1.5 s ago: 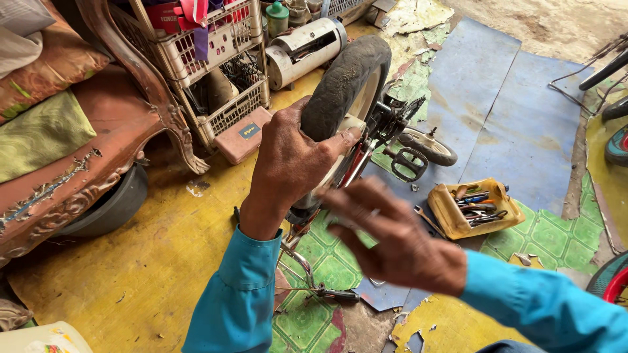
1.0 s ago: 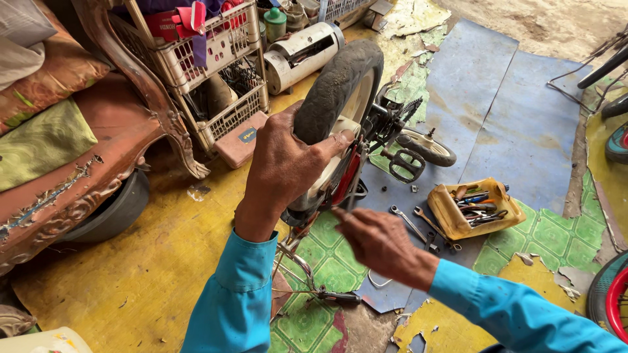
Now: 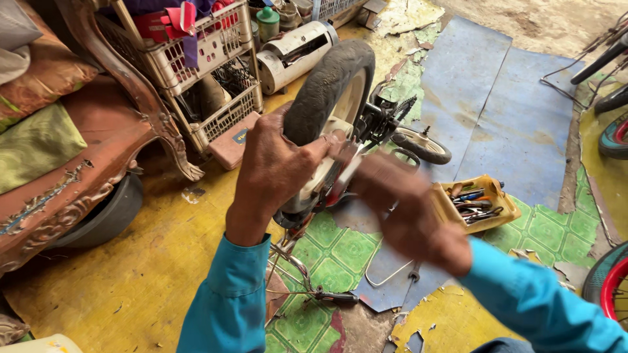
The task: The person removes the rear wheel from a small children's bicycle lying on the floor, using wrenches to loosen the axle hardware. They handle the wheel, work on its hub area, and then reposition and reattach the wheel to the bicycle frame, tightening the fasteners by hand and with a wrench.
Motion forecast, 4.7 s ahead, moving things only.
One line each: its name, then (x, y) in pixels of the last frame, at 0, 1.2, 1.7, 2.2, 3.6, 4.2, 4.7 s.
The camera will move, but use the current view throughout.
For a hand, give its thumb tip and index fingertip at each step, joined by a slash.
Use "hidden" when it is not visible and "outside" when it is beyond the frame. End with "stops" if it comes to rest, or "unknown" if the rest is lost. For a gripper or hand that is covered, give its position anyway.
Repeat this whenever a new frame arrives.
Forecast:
silver combination wrench: (348, 172) (388, 151) (418, 116) (441, 89) (323, 104) (304, 80) (325, 81)
small bicycle wheel with black tire and cream spokes: (327, 127) (325, 127) (321, 128) (337, 133) (352, 138) (326, 130) (326, 129)
left hand: (340, 134)/(328, 118) (339, 134)/(327, 111) (327, 109)/(305, 92) (284, 105)/(291, 108) (311, 113)/(317, 111) (305, 102)/(312, 100) (307, 102)/(313, 101)
right hand: (368, 194)/(343, 155) (412, 146)/(367, 157) (349, 212)/(358, 190) (446, 130)/(438, 125) (331, 81)/(343, 85) (316, 67)/(310, 44) (353, 158)/(354, 141)

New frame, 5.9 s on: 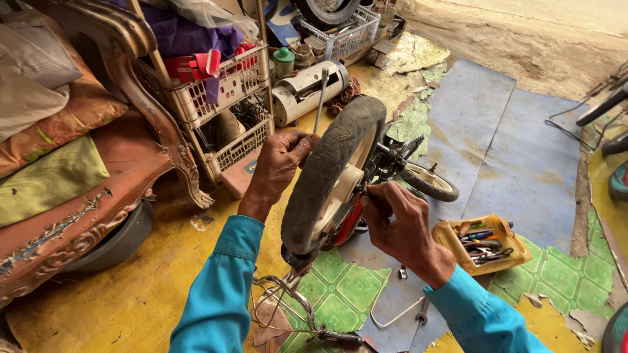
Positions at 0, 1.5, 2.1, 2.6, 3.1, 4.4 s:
silver combination wrench: (320, 106) (295, 114) (289, 127) (303, 127) (312, 125) (320, 132)
dark metal wrench: (425, 306) (425, 306) (429, 307) (433, 308) (511, 213) (339, 273)
left hand: (316, 138)/(318, 147) (302, 147)/(302, 137) (311, 158)/(303, 151) (323, 158)/(306, 158) (316, 150)/(311, 154) (315, 153)/(311, 158)
right hand: (363, 198)/(368, 192) (438, 284)/(441, 285) (418, 284)/(432, 305) (425, 291)/(431, 301) (472, 230)/(464, 224) (346, 253)/(335, 241)

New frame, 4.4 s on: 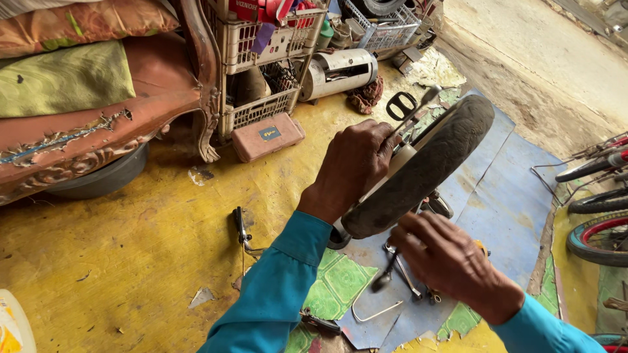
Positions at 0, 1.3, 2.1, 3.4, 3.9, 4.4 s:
silver combination wrench: (409, 118) (387, 115) (362, 142) hidden (366, 159) (349, 173)
dark metal wrench: (390, 265) (422, 246) (421, 242) (417, 246) (421, 244) (397, 251)
left hand: (397, 138)/(387, 142) (394, 137)/(384, 139) (340, 169)/(351, 146) (373, 180)/(372, 162) (357, 168)/(352, 173) (338, 173)/(367, 173)
right hand: (399, 247)/(394, 232) (423, 226)/(419, 212) (412, 231)/(417, 209) (423, 226)/(414, 212) (412, 227)/(415, 210) (411, 230)/(395, 216)

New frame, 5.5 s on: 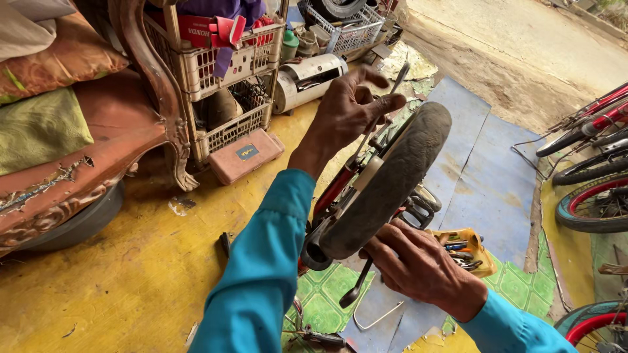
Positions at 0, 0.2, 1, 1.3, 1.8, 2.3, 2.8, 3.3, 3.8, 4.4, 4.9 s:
silver combination wrench: (383, 108) (384, 108) (352, 161) (364, 153) (349, 132) (333, 110) (326, 127) (324, 153) (315, 178) (320, 204) (321, 204)
dark metal wrench: (363, 273) (361, 276) (357, 275) (365, 274) (378, 271) (378, 273) (373, 273) stops
small bicycle wheel with black tire and cream spokes: (383, 179) (383, 181) (380, 181) (391, 178) (403, 174) (399, 176) (388, 178) stops
left hand: (401, 102)/(388, 88) (393, 110)/(392, 89) (345, 157)/(356, 153) (358, 143)/(358, 155) (365, 140)/(362, 146) (337, 125)/(321, 110) (334, 132)/(330, 122) (328, 156)/(326, 147) (325, 175)/(322, 176) (332, 197)/(322, 191) (335, 199)/(326, 182)
right hand: (375, 251)/(360, 235) (376, 252)/(360, 235) (370, 254)/(360, 237) (383, 253)/(368, 238) (388, 252)/(375, 237) (391, 253)/(375, 240) (386, 251)/(372, 238) stops

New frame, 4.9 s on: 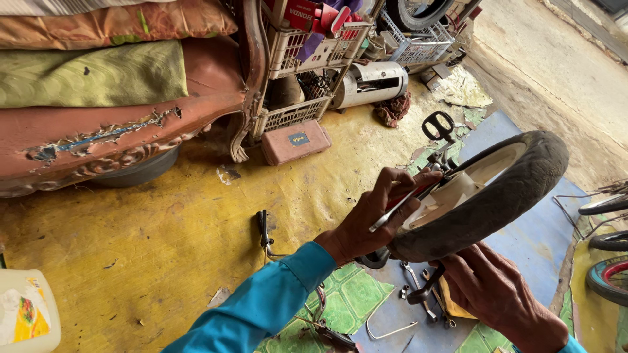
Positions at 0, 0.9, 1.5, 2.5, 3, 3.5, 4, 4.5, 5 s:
silver combination wrench: (399, 204) (402, 186) (440, 158) (454, 134) (413, 158) (408, 180) (409, 178) (412, 182) (417, 192)
left hand: (414, 202)/(411, 184) (421, 186)/(412, 162) (448, 174)/(443, 157) (463, 152)/(439, 154) (401, 171)/(402, 164) (403, 191)/(409, 175) (398, 191)/(413, 171) (409, 197)/(412, 185) (431, 210)/(437, 195)

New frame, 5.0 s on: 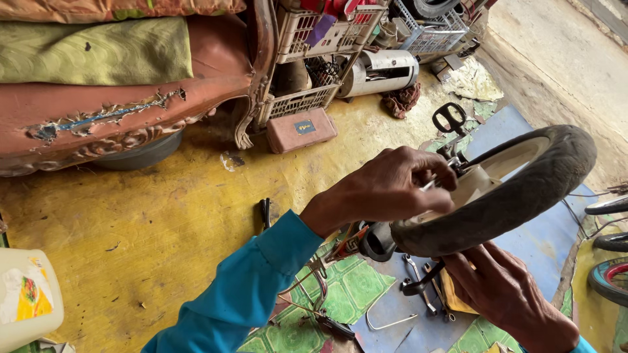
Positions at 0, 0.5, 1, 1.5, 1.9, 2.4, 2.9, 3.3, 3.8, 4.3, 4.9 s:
silver combination wrench: (430, 184) (493, 106) (452, 87) (437, 152) (432, 149) (429, 145) (433, 144) (429, 147) (428, 143) (422, 144) (412, 135)
dark metal wrench: (430, 275) (433, 273) (432, 275) (420, 275) (417, 273) (415, 272) (417, 273) (418, 272) (414, 268) (410, 270) (408, 273)
small bicycle wheel with black tire and cream spokes: (491, 190) (491, 190) (488, 191) (485, 191) (477, 189) (472, 189) (475, 189) (474, 191) (467, 189) (467, 188) (454, 186)
left hand: (445, 203)/(450, 189) (508, 126)/(510, 109) (456, 100)/(453, 111) (448, 161)/(443, 160) (448, 158)/(437, 160) (446, 153)/(430, 157) (449, 152)/(432, 161) (444, 157)/(436, 160) (449, 150)/(427, 161) (444, 153)/(428, 163) (423, 147)/(419, 144)
right hand: (457, 265)/(444, 244) (455, 265)/(448, 248) (457, 263)/(446, 246) (454, 265)/(434, 240) (439, 262)/(434, 243) (436, 260)/(432, 243) (433, 261)/(434, 244) (441, 262)/(441, 249) (439, 264)/(438, 253) stops

